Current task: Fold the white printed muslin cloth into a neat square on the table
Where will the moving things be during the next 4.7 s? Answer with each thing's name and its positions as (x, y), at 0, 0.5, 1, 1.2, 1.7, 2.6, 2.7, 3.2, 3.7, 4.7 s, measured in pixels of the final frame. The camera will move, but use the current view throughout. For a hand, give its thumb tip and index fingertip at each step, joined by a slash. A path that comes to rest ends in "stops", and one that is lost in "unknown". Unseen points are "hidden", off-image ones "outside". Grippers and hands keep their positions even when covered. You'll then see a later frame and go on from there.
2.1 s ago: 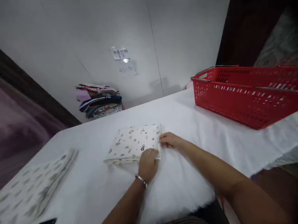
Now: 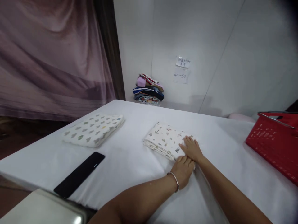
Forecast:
left hand: (190, 171)/(195, 164) (161, 145)/(163, 141) (147, 142)/(150, 137) (149, 141)/(150, 136) (146, 138)/(148, 138) (152, 134)/(153, 129) (164, 137)/(164, 130) (163, 140)/(158, 131) (178, 144)/(176, 136) unknown
right hand: (181, 145)/(184, 138) (179, 149)/(181, 141) (177, 155)/(178, 147) (177, 155)/(177, 147) (175, 161)/(176, 147) (175, 163)/(172, 151) unknown

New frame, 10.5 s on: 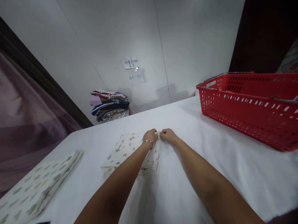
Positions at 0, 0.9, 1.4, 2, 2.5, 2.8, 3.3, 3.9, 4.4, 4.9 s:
left hand: (156, 135)/(156, 132) (157, 138)/(157, 134) (155, 136)/(155, 133) (155, 136)/(155, 133) (155, 136)/(155, 134) (155, 136)/(155, 133) (155, 137)/(155, 133) (159, 153)/(156, 137) (157, 159)/(156, 145) (162, 168)/(155, 152)

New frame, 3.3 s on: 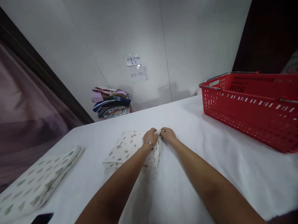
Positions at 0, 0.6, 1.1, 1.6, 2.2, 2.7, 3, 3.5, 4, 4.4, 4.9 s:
white muslin cloth with small prints: (135, 148) (136, 148) (137, 148) (137, 149) (137, 151) (135, 153) (134, 153) (133, 153) (134, 154) (132, 153) (133, 151)
left hand: (156, 135)/(156, 131) (160, 150)/(157, 135) (158, 156)/(157, 143) (162, 166)/(156, 150) (152, 176)/(153, 162) (150, 177)/(152, 164) (134, 174)/(140, 167) (103, 169)/(103, 162) (105, 165)/(109, 161) (109, 166)/(113, 158) (115, 163)/(119, 161)
right hand: (162, 133)/(160, 132) (163, 132)/(160, 131) (164, 132)/(159, 131) (164, 133)/(159, 132) (165, 133)/(161, 131) (146, 156)/(143, 147) (147, 166)/(146, 157) (147, 173)/(145, 166) (152, 176)/(146, 167) (146, 173)/(145, 170) (136, 167)/(137, 167)

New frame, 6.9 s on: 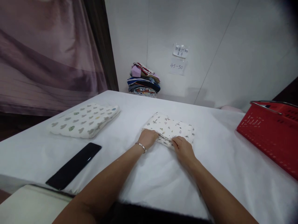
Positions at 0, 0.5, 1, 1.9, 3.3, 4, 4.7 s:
left hand: (157, 136)/(156, 139) (158, 137)/(157, 138) (157, 136)/(158, 137) (157, 136)/(158, 136) (150, 134)/(155, 132) (150, 136)/(153, 135) (165, 132)/(165, 128)
right hand: (174, 142)/(171, 142) (173, 143)/(170, 141) (168, 142)/(167, 141) (170, 140)/(170, 143) (171, 144)/(170, 144) (183, 151)/(179, 152) (182, 150)/(181, 152)

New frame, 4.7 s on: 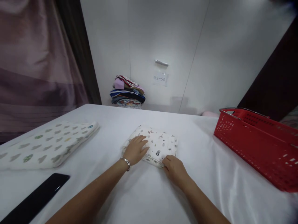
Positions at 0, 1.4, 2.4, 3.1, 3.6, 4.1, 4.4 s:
white muslin cloth with small prints: (152, 144) (154, 148) (157, 154) stops
left hand: (147, 148)/(148, 143) (128, 146)/(127, 141) (148, 154)/(143, 141) (149, 145)/(142, 137) (147, 145)/(141, 137) (149, 166)/(145, 153) (143, 162)/(138, 151)
right hand: (166, 165)/(165, 167) (168, 152)/(173, 144) (162, 144)/(164, 135) (166, 145)/(169, 138) (167, 143)/(170, 136) (171, 154)/(172, 147) (177, 154)/(179, 147)

